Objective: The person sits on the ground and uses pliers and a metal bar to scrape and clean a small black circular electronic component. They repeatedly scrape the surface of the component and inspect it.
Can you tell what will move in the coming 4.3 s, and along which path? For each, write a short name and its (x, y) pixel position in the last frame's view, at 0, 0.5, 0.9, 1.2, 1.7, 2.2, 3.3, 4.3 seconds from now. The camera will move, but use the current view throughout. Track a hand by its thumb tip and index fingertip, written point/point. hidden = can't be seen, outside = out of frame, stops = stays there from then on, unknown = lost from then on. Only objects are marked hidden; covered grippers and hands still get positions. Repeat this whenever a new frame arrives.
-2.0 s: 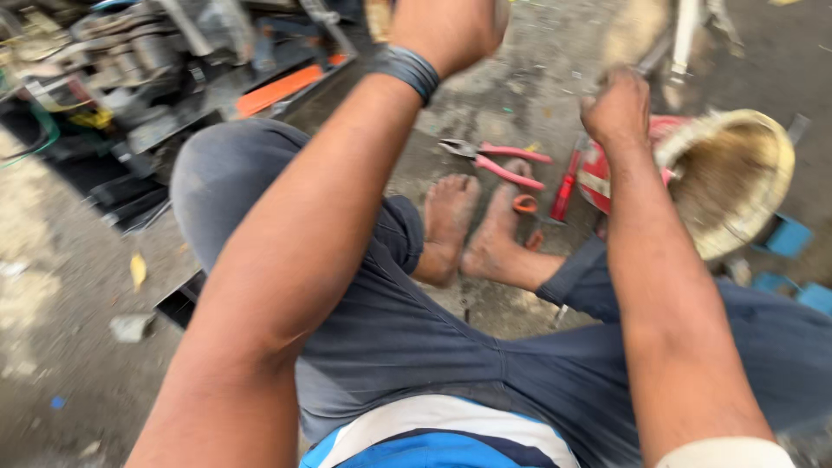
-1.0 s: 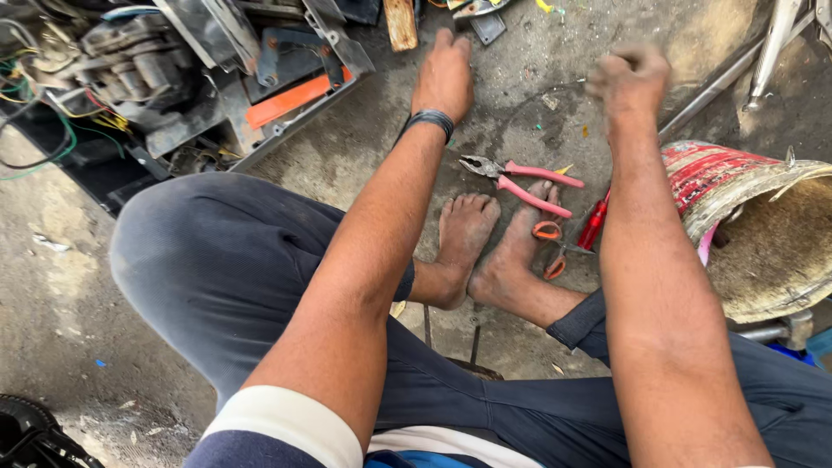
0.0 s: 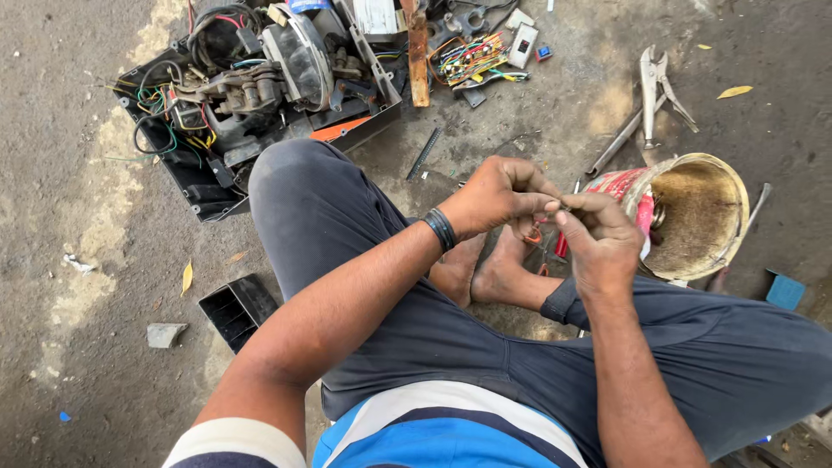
right hand: (559, 216)/(569, 202) (554, 208)/(563, 199) (560, 204)/(565, 196) (562, 197)/(568, 202) (573, 189)/(570, 212) (571, 193)/(564, 211) (562, 207)/(565, 209) (565, 197)/(558, 215)

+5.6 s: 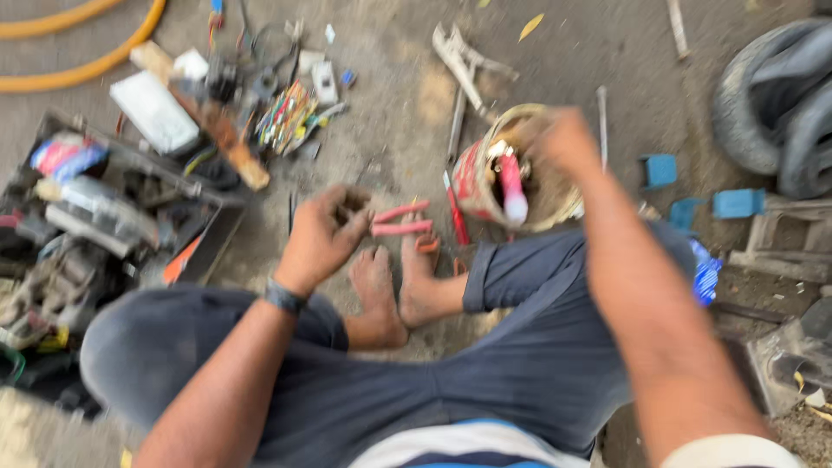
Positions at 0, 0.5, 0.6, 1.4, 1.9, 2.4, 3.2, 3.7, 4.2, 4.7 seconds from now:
gray angled metal bracket with rusty rivets: (160, 228) (160, 228) (160, 228) (160, 228) hidden hidden hidden hidden hidden (16, 113)
left hand: (364, 226)/(360, 210) (391, 249)/(388, 234) (395, 246)/(391, 235) (380, 233)/(375, 223) (381, 210)/(368, 199) (76, 194)/(43, 177) (88, 291)/(40, 276) (162, 265)/(154, 270) (149, 209)/(144, 226) (21, 183)/(56, 193)
right hand: (524, 140)/(523, 139) (488, 168)/(492, 158) (488, 169)/(491, 158) (500, 157)/(508, 149) (605, 134)/(610, 117) unknown

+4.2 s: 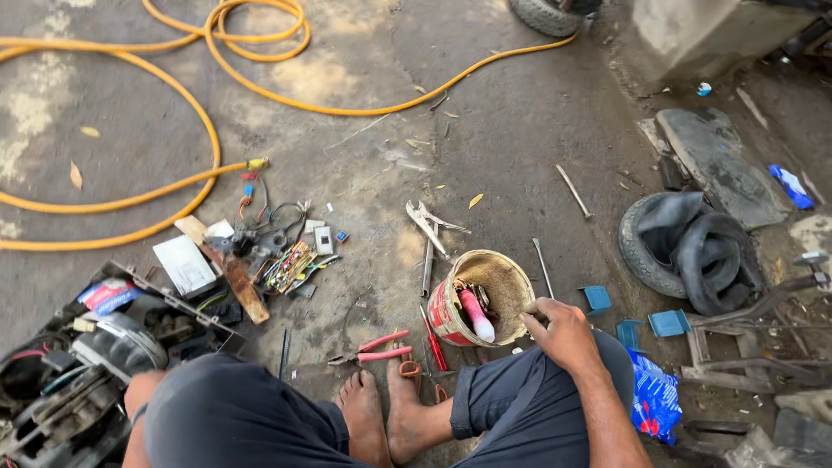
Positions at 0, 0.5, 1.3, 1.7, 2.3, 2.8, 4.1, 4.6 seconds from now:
gray angled metal bracket with rusty rivets: hidden (195, 197) (426, 284) (432, 280) (438, 276) (415, 271) hidden (220, 224)
left hand: (191, 303)/(178, 319) (167, 244)/(178, 257) (388, 267)/(402, 251) (397, 278)/(403, 254) (398, 282)/(406, 278) (430, 304)/(426, 260) unknown
right hand: (526, 315)/(532, 309) (533, 296)/(537, 289) (438, 296)/(438, 285) (445, 293)/(445, 277) (483, 272)/(444, 275) (447, 297)/(432, 270) (448, 302)/(443, 302) (491, 314)/(488, 310)

